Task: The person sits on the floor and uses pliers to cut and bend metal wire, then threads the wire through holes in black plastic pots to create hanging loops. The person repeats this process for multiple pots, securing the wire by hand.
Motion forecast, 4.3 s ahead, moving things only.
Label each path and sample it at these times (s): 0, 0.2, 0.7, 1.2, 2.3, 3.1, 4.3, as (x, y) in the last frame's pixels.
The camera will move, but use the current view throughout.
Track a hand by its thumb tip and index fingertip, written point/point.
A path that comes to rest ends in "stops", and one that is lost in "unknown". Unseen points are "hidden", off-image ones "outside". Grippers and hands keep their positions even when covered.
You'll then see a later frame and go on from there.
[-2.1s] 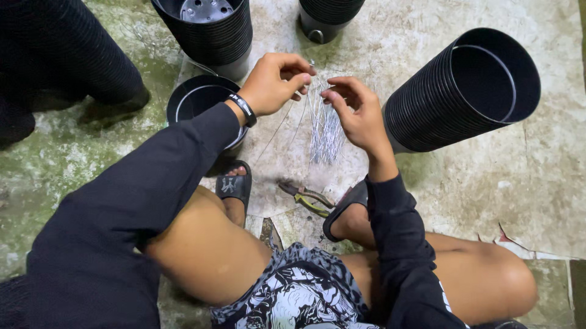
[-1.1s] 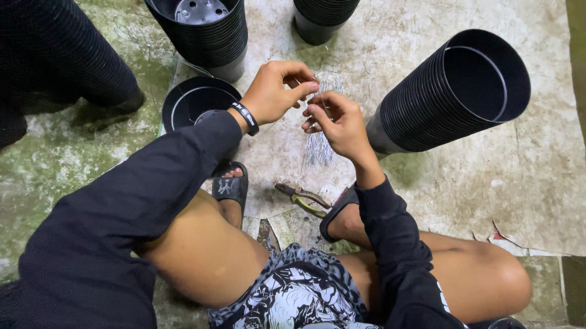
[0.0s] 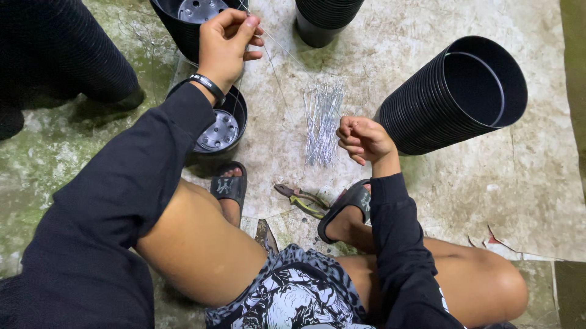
three-legged wire hanger: (266, 52) (264, 46) (244, 37) (285, 67) (402, 82) (402, 67) (288, 82)
black plastic pot: (480, 84) (480, 84) (480, 84) (480, 84) (480, 84) (480, 84) (468, 86)
left hand: (254, 20)/(258, 25) (250, 18)/(252, 26) (241, 14)/(240, 23) (280, 46)/(286, 42) (298, 107)/(285, 117) (298, 107)/(293, 90) (286, 57)/(288, 61)
right hand: (357, 124)/(351, 135) (349, 126)/(349, 136) (312, 116)/(322, 119) (320, 110)/(319, 101) (439, 46)/(436, 54) (414, 52)/(410, 63) (445, 111)/(449, 114)

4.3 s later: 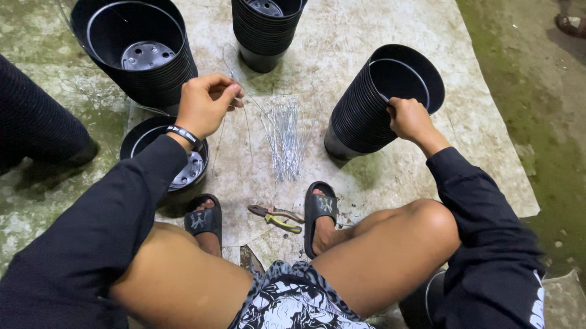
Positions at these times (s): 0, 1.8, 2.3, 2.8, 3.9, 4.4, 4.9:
three-legged wire hanger: (243, 108) hidden (258, 40) (284, 56) (337, 65) (284, 60) (283, 71)
black plastic pot: (403, 84) (283, 171) (285, 171) (285, 171) (285, 174) (284, 176) (282, 197)
right hand: (389, 109)/(393, 111) (341, 231)/(330, 222) (334, 88)/(325, 60) (349, 126)/(345, 129) (338, 126)/(335, 127) (336, 126)/(331, 128) (345, 155)/(342, 157)

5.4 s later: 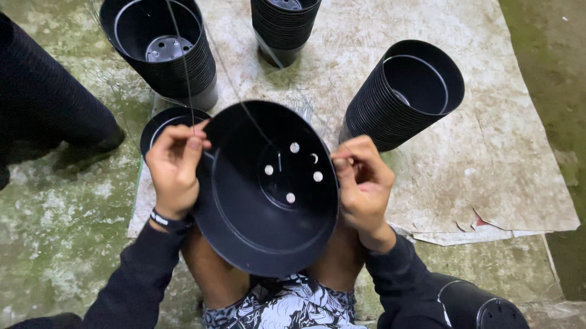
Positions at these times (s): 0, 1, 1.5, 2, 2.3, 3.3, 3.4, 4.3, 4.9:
three-legged wire hanger: (220, 59) (279, 53) (262, 55) (278, 49) (278, 49) (289, 35) (292, 34) (260, 44) (282, 38)
black plastic pot: (267, 187) (272, 159) (270, 161) (272, 161) (269, 159) (268, 154) (267, 154) (273, 129) (292, 164)
left hand: (199, 136)/(199, 135) (214, 107)/(217, 106) (215, 106)/(216, 105) (210, 110)/(211, 109) (211, 110)/(212, 107) (214, 104)/(215, 102) (212, 105)/(214, 102) (211, 103)/(204, 94) (274, 121)/(271, 107)
right hand: (335, 157)/(335, 157) (347, 123)/(341, 133) (337, 135)/(336, 142) (346, 127)/(339, 115) (332, 135)/(335, 111) (316, 117)/(328, 118) (318, 114)/(329, 114) (250, 181)/(246, 167) (344, 158)/(345, 147)

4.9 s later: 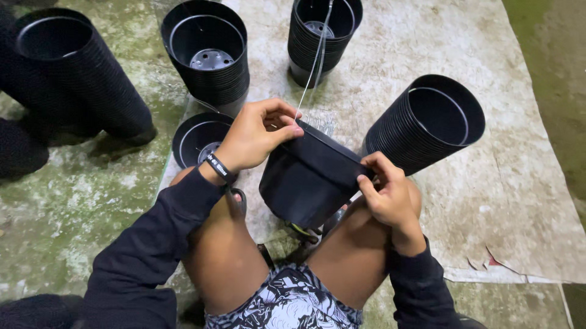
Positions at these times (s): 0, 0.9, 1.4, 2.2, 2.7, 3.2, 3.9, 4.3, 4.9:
three-legged wire hanger: (317, 59) (315, 61) (314, 59) (330, 67) (315, 61) (304, 79) (300, 85) (304, 85) (305, 85)
left hand: (299, 133)/(298, 120) (300, 133)/(298, 121) (295, 132)/(290, 121) (301, 134)/(296, 127) (303, 149)/(297, 132) (306, 187)/(303, 171) (309, 200)/(303, 180) (306, 188)/(299, 182) (305, 186)/(297, 177)
right hand: (360, 177)/(362, 167) (356, 178)/(360, 169) (351, 178)/(354, 168) (347, 181)/(349, 169) (357, 182)/(357, 171) (353, 192)/(351, 178) outside/(278, 9) outside/(299, 9) outside/(303, 9)

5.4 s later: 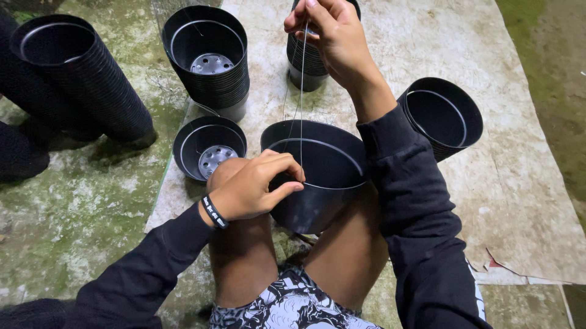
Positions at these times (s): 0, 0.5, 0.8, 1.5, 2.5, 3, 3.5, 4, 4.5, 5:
three-legged wire hanger: (301, 87) (303, 85) (306, 87) (318, 89) (303, 79) (302, 84) (296, 84) (286, 92) (289, 86) (311, 45)
black plastic pot: (314, 175) (314, 173) (314, 173) (316, 170) (299, 170) (298, 170) (299, 171) (304, 172) (312, 158) (340, 80)
left hand: (301, 189)/(298, 181) (301, 184)/(292, 177) (302, 187)/(288, 190) (305, 183)/(302, 178) (308, 183)/(303, 175) (306, 185)/(302, 181) (294, 194)/(305, 187) (303, 188)/(308, 179) (307, 174)/(305, 169) (312, 92)/(309, 89)
right hand: outside/(299, 15) outside/(298, 14) outside/(299, 13) outside/(325, 3) (313, 160)/(312, 159) (310, 160)/(313, 161) (302, 159)/(305, 159) (312, 184)/(306, 169) (338, 194)/(338, 186) (324, 121)/(329, 121)

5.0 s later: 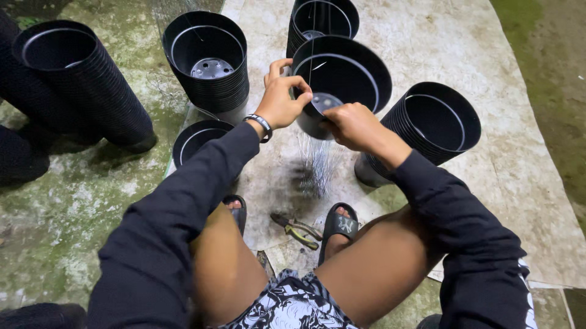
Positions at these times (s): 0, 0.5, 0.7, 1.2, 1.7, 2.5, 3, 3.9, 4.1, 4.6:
three-legged wire hanger: (309, 50) (315, 52) (310, 54) (285, 54) (302, 47) (343, 29) (345, 65) (360, 68) (373, 63) (380, 72)
black plastic pot: (339, 84) (349, 78) (345, 78) (337, 65) (341, 74) (348, 119) (306, 140) (314, 156) (313, 162) (309, 173)
left hand: (311, 96)/(307, 94) (308, 84)/(298, 74) (305, 90)/(301, 89) (301, 89)/(290, 90) (303, 74)/(303, 85) (281, 88)/(291, 87) (313, 121)/(309, 110) (324, 135)/(321, 127) (325, 145)/(323, 135) (324, 160)/(324, 151)
right hand: (323, 125)/(328, 125) (322, 114)/(320, 115) (319, 117)/(320, 118) (308, 113)/(311, 115) (316, 107)/(318, 109) (426, 83)/(419, 105) (335, 103)/(335, 99) (332, 117)/(332, 119) (334, 130)/(334, 131) (335, 144)/(333, 145)

